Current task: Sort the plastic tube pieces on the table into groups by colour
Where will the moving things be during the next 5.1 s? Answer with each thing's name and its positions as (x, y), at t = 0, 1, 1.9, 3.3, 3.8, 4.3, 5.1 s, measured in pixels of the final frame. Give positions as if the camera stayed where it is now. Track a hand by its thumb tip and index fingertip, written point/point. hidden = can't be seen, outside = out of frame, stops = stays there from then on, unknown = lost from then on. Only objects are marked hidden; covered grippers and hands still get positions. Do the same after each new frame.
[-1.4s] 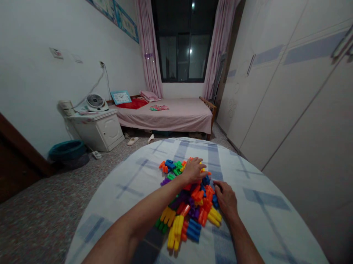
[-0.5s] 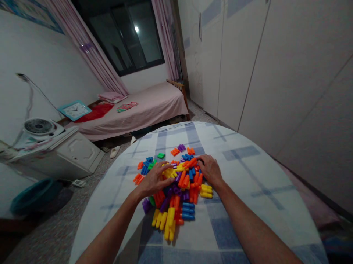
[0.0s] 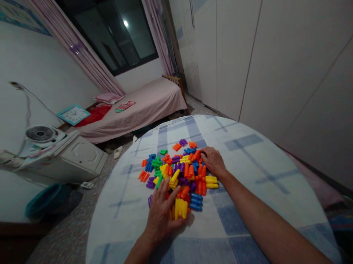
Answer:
right hand: (202, 154)/(199, 154) (201, 154)/(199, 153) (202, 154)/(199, 154) (203, 153)/(201, 152) (202, 153)/(201, 151) (202, 153)/(201, 151) (177, 167)/(173, 159)

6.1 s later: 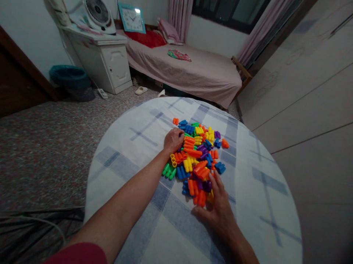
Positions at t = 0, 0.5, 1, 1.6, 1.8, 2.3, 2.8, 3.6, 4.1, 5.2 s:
pile of colourful plastic tube pieces: (196, 157) (195, 151) (197, 149) (198, 153) (196, 153) (194, 153) (197, 154) (194, 154) (194, 156) (194, 142)
left hand: (183, 134)/(185, 134) (183, 135)/(185, 134) (182, 137)/(185, 134) (182, 137)/(185, 134) (183, 137)/(185, 134) (183, 134)/(185, 134) (182, 134)/(184, 135) (183, 134)/(185, 134) (183, 134)/(184, 135) (192, 135)/(191, 134)
right hand: (197, 204)/(211, 174) (198, 164)/(200, 148) (212, 131)/(214, 126) (208, 126)/(205, 127) (205, 130)/(203, 129) (205, 153)/(202, 143) (218, 147)/(215, 139) (173, 186)/(171, 165) (191, 166)/(187, 154) (214, 154)/(215, 147)

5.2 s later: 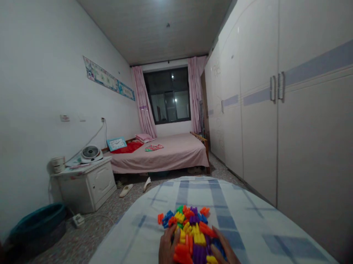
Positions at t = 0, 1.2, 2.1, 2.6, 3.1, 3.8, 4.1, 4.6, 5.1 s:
pile of colourful plastic tube pieces: (189, 233) outside (191, 257) (190, 259) (188, 244) (192, 254) (194, 258) outside outside
left hand: (178, 228)/(179, 225) outside (190, 245)/(179, 217) unknown
right hand: (211, 243)/(210, 228) outside (202, 250)/(200, 221) (229, 243)/(225, 229) (228, 249)/(223, 236) (227, 249)/(223, 238) (227, 250)/(222, 240) (228, 251)/(221, 242) (228, 252)/(220, 243)

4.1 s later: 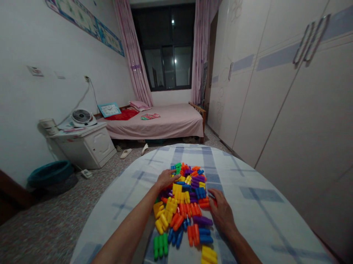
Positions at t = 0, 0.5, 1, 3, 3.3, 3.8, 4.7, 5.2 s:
pile of colourful plastic tube pieces: (183, 202) (183, 209) (180, 209) (187, 190) (185, 207) (184, 208) (182, 197) (183, 196)
long purple tube piece: (203, 221) (203, 221) (203, 221) (203, 221) (203, 221) (203, 221) (210, 230) (208, 224)
left hand: (179, 175)/(176, 171) (195, 190)/(197, 185) outside/(162, 208) (197, 179)/(198, 179) (193, 191)/(196, 187) outside/(191, 221) (204, 221)/(205, 203) (210, 247)/(209, 236)

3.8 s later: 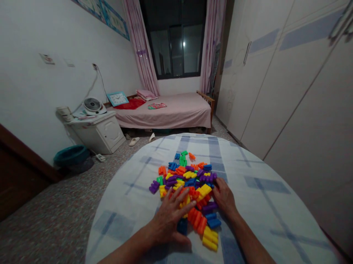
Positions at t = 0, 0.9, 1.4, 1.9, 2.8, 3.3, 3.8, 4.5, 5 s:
pile of colourful plastic tube pieces: (188, 191) (186, 181) (187, 180) (189, 180) (184, 182) stops
yellow stepped tube piece: (204, 191) (204, 191) (204, 191) (204, 191) (202, 183) (197, 181) (234, 175) (234, 181) (234, 181)
yellow double tube piece: hidden hidden hidden hidden hidden hidden (211, 179) (211, 184) (212, 189)
purple multi-tube piece: hidden hidden hidden hidden (203, 180) (203, 180) (203, 180) (203, 189) (202, 195)
long purple tube piece: (209, 208) (212, 210) (209, 205) (208, 202) (208, 206) (207, 216) (208, 216) (208, 218) (210, 225)
left hand: (190, 245)/(194, 202) (206, 202)/(208, 187) (210, 224)/(210, 216) (179, 169)/(181, 165) (154, 168)/(157, 166) (157, 170)/(162, 170) stops
right hand: (213, 185)/(210, 183) (214, 187)/(210, 181) (214, 186)/(210, 180) (214, 186)/(210, 181) (209, 188)/(207, 175) (204, 187)/(204, 178) (235, 179)/(241, 172) (208, 188)/(210, 177) (213, 193)/(208, 184)

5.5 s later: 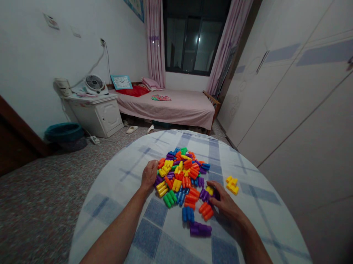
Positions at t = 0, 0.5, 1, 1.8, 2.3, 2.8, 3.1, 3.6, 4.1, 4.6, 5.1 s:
yellow double tube piece: (210, 190) (215, 189) (206, 186) (217, 181) (229, 184) (226, 188) (224, 191) stops
purple multi-tube piece: (205, 195) (208, 192) (198, 187) (188, 187) (168, 171) stops
left hand: (156, 162)/(161, 163) (156, 162)/(160, 163) (189, 190)/(190, 173) (190, 194)/(189, 172) (158, 162)/(159, 161) (158, 162)/(161, 163) stops
right hand: (211, 196)/(207, 185) (212, 195)/(209, 182) (204, 185)/(202, 179) (220, 181)/(218, 179) (233, 185)/(231, 181) (207, 178)/(205, 170) (186, 166)/(186, 156) (191, 177)/(189, 170) (187, 180)/(182, 170) (188, 172)/(185, 168) (185, 171)/(183, 169)

